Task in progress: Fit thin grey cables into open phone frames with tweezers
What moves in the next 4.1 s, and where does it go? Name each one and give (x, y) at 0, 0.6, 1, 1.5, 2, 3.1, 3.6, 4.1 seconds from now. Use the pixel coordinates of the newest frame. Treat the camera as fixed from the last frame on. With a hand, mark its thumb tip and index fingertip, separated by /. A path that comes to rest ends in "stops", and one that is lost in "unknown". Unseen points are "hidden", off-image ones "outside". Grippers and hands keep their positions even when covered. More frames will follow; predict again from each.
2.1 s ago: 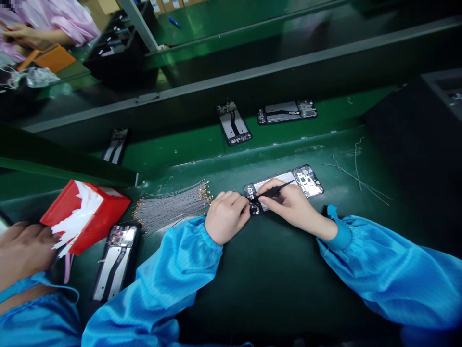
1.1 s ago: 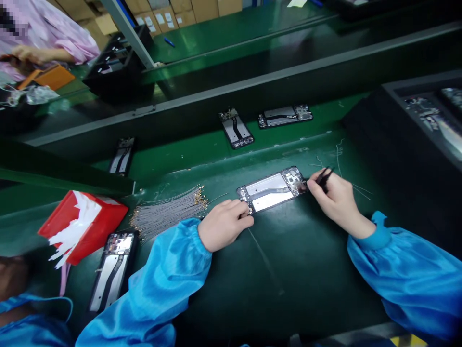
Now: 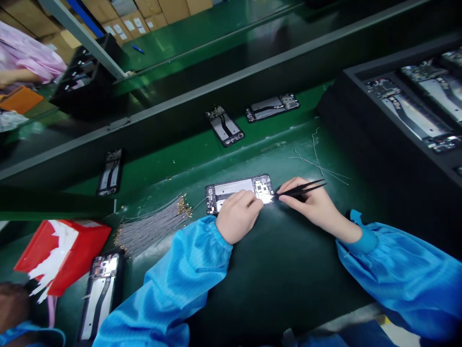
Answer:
black tweezers: (300, 189) (299, 188) (291, 199) (276, 191) (273, 187) (265, 185) (263, 187) (260, 185)
left hand: (261, 204)/(258, 207) (262, 206)/(260, 210) (262, 206)/(260, 209) (260, 200)/(264, 198) (261, 210)/(268, 207) (247, 208)/(260, 207) (251, 210)/(260, 207) (250, 210)/(256, 211)
right hand: (281, 197)/(282, 194) (281, 197)/(279, 195) (277, 202)/(274, 202) (273, 199)/(254, 180) (274, 197)/(257, 182) (269, 201)/(255, 181) (270, 201)/(255, 181) (261, 202)/(254, 180)

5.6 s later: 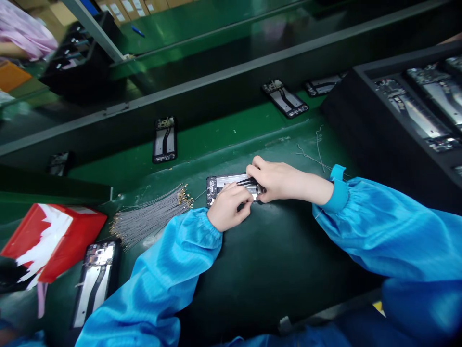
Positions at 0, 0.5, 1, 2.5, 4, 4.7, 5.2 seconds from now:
black tweezers: (248, 181) (245, 150) hidden (246, 171) (244, 177) (242, 188) (290, 162)
open phone frame: (239, 189) (228, 153) (299, 91) stops
open phone frame: (285, 98) (285, 98) (291, 91) (253, 180) (254, 181) (253, 181) (251, 184)
left hand: (249, 202)/(251, 206) (245, 196)/(247, 197) (247, 196)/(250, 198) (220, 194)/(224, 193) (223, 194)/(223, 199) (224, 194)/(223, 199) (221, 197)/(231, 192)
right hand: (261, 193)/(254, 180) (249, 160)/(246, 145) (285, 107)/(305, 95) (236, 172)/(235, 180) (231, 185)/(231, 184) (230, 191)/(229, 194) (271, 166)/(272, 172)

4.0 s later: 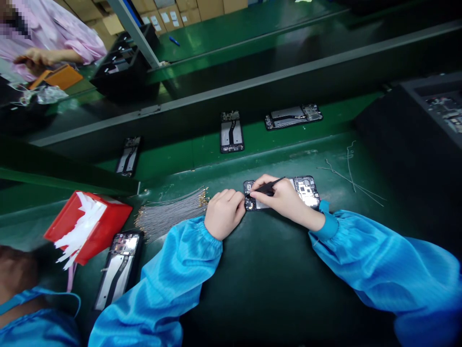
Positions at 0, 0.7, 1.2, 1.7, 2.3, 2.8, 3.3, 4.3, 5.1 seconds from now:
black tweezers: (267, 187) (264, 198) (320, 177) (317, 196) (322, 205) (319, 205) (318, 208) (312, 218) (290, 198)
open phone frame: (282, 194) (281, 194) (278, 196) (260, 197) stops
left hand: (242, 201)/(241, 206) (242, 201)/(241, 206) (240, 204)/(250, 200) (256, 218)/(254, 216) (278, 213)/(275, 214) (279, 215)/(276, 216) (279, 214)/(275, 216) (279, 214)/(276, 215) (276, 206)/(275, 208)
right hand: (253, 193)/(253, 193) (252, 200)/(250, 203) (297, 179)/(298, 185) (299, 199)/(297, 201) (300, 209)/(295, 207) (297, 210)/(294, 208) (296, 214)/(293, 213) (294, 216)/(289, 217) (288, 206)/(271, 188)

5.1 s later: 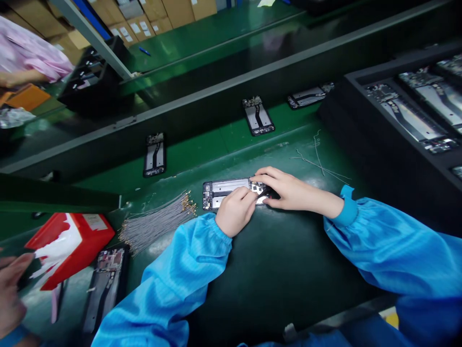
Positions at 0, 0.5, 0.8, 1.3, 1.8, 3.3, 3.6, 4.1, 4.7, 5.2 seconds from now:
black tweezers: (267, 190) (266, 190) (260, 189) (260, 186) (260, 186) (253, 184) (250, 185) (246, 185) stops
left hand: (256, 199)/(256, 201) (257, 210)/(263, 206) (257, 210)/(262, 207) (245, 207)/(255, 206) (246, 206)/(255, 205) (242, 208)/(252, 210) (243, 204)/(249, 205) (243, 202)/(247, 204) (243, 201)/(247, 203) (242, 205)/(247, 209)
right hand: (267, 198)/(249, 183) (266, 198)/(249, 180) (265, 199)/(247, 180) (263, 200)/(248, 179) (263, 200)/(248, 179) (255, 200)/(247, 180) stops

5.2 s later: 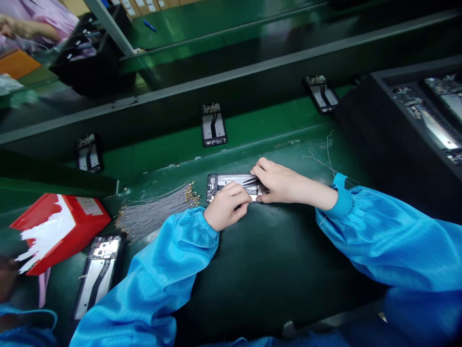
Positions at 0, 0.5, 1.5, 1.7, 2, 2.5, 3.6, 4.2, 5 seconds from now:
black tweezers: (253, 181) (277, 116) (291, 80) (294, 72) (299, 59) (280, 126) hidden hidden hidden
open phone frame: (240, 188) (242, 186) (242, 186) (243, 187) (221, 143) (240, 120) stops
open phone frame: (321, 93) (321, 93) (320, 84) (314, 86) (301, 89) (303, 156) (327, 145) (335, 148) (335, 148)
open phone frame: (213, 124) (213, 124) (213, 124) (213, 124) (213, 124) (246, 108) (309, 271) (296, 257) (316, 196)
left hand: (248, 201)/(252, 205) (248, 203)/(252, 207) (247, 204)/(254, 180) (246, 205)/(250, 179) (223, 156)/(215, 137) (253, 132)/(243, 116) (244, 244)/(266, 224) (243, 223)/(238, 198) (203, 204)/(207, 202)
right hand: (259, 195)/(255, 180) (274, 127)/(279, 120) (314, 93)/(322, 83) unknown

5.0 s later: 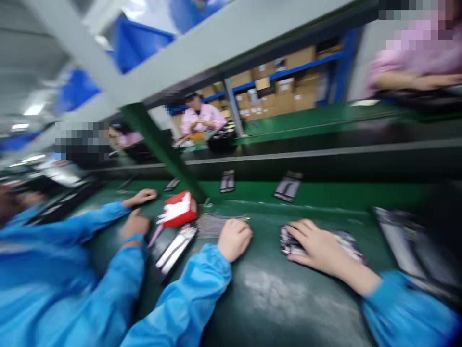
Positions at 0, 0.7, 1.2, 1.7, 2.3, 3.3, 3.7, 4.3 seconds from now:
black tweezers: hidden hidden (284, 216) (288, 228) (291, 227) (299, 221) (329, 224) (340, 249)
open phone frame: (321, 247) (303, 234) (290, 224) (296, 228) (295, 228) (295, 226) (278, 229) (276, 230)
left hand: (238, 233)/(240, 234) (253, 234)/(257, 231) (260, 231)/(262, 235) (267, 236)/(266, 240) (268, 236)/(266, 240) (262, 235)/(274, 237) (263, 241)/(267, 241) (293, 244)/(293, 249)

